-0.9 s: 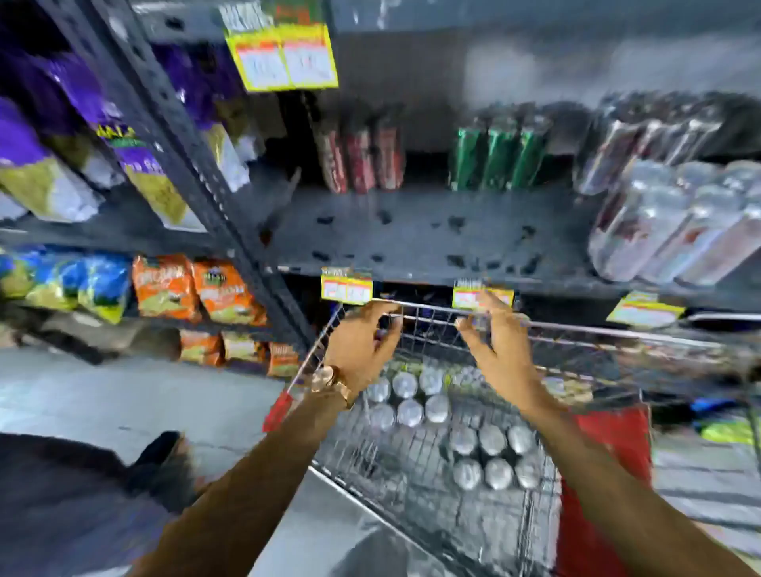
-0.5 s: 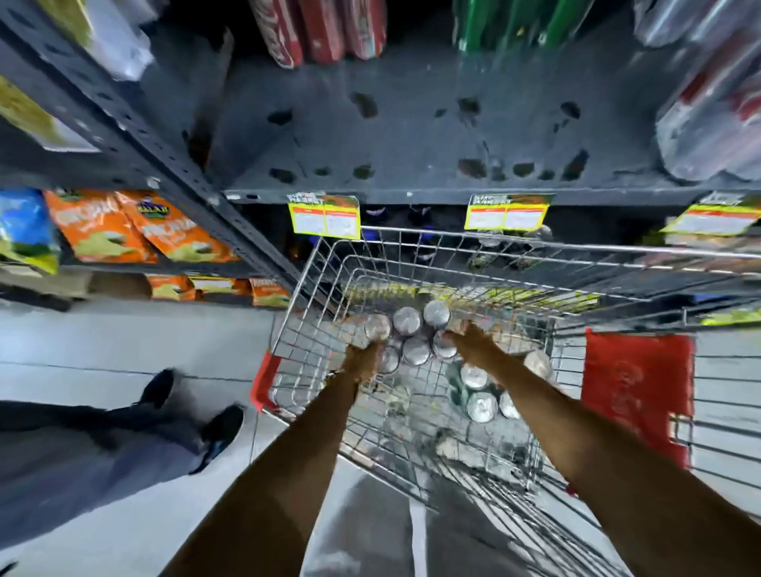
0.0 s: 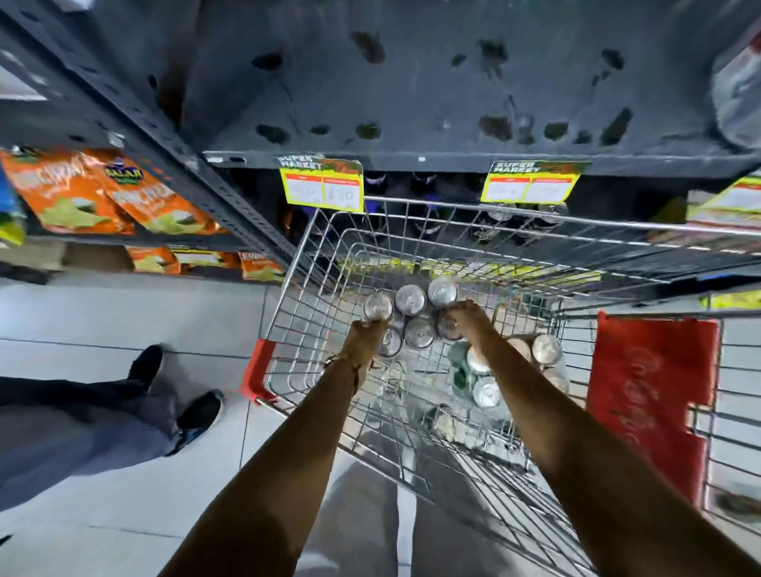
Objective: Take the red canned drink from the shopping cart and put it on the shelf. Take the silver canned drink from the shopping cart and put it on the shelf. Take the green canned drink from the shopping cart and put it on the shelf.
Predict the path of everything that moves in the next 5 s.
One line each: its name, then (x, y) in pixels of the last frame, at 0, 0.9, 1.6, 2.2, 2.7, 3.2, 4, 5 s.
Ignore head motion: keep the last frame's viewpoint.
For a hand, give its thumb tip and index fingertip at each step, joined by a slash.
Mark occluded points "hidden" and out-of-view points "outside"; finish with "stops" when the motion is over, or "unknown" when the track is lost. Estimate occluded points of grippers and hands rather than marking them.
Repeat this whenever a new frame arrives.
six-pack of red Coca-Cola cans: (411, 319) (344, 100) (321, 31) (296, 61) stops
six-pack of green cans: (509, 370) (509, 370) (509, 370) (509, 370) (508, 368) (512, 372) (704, 7) (619, 5)
left hand: (388, 319)/(388, 329) (200, 52)/(207, 117) outside/(212, 9) (436, 345)/(441, 358) unknown
right hand: (441, 311)/(441, 309) (435, 1)/(440, 61) outside (538, 319)/(537, 319) (551, 373)/(550, 377) (560, 375)/(547, 389) outside outside

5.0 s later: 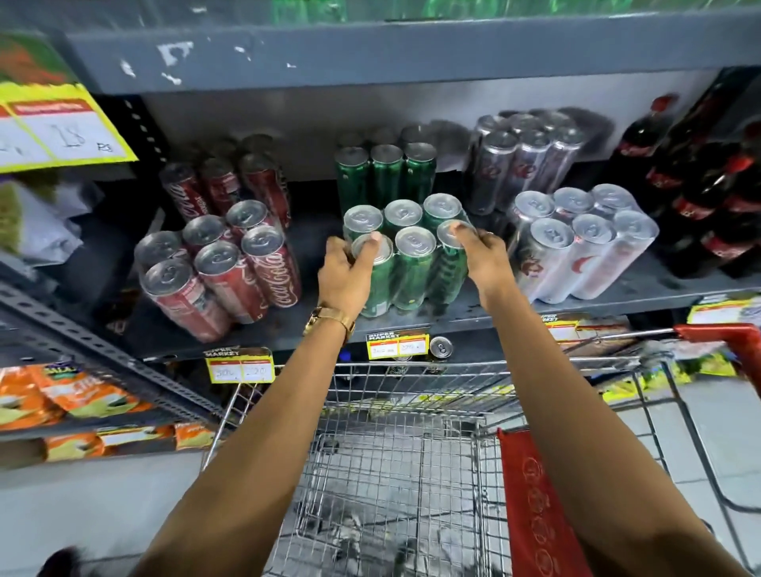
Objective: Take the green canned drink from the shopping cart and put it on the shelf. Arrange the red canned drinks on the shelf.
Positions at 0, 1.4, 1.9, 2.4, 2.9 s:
six-pack of red Coca-Cola cans: (218, 270) (239, 261) (243, 271) stops
left hand: (373, 237)/(354, 258) (180, 270)/(175, 277) (146, 267)/(148, 279) (145, 266)/(155, 268) (141, 272)/(152, 272)
right hand: (451, 222)/(452, 243) (247, 236)/(265, 243) (244, 259)/(256, 275) stops

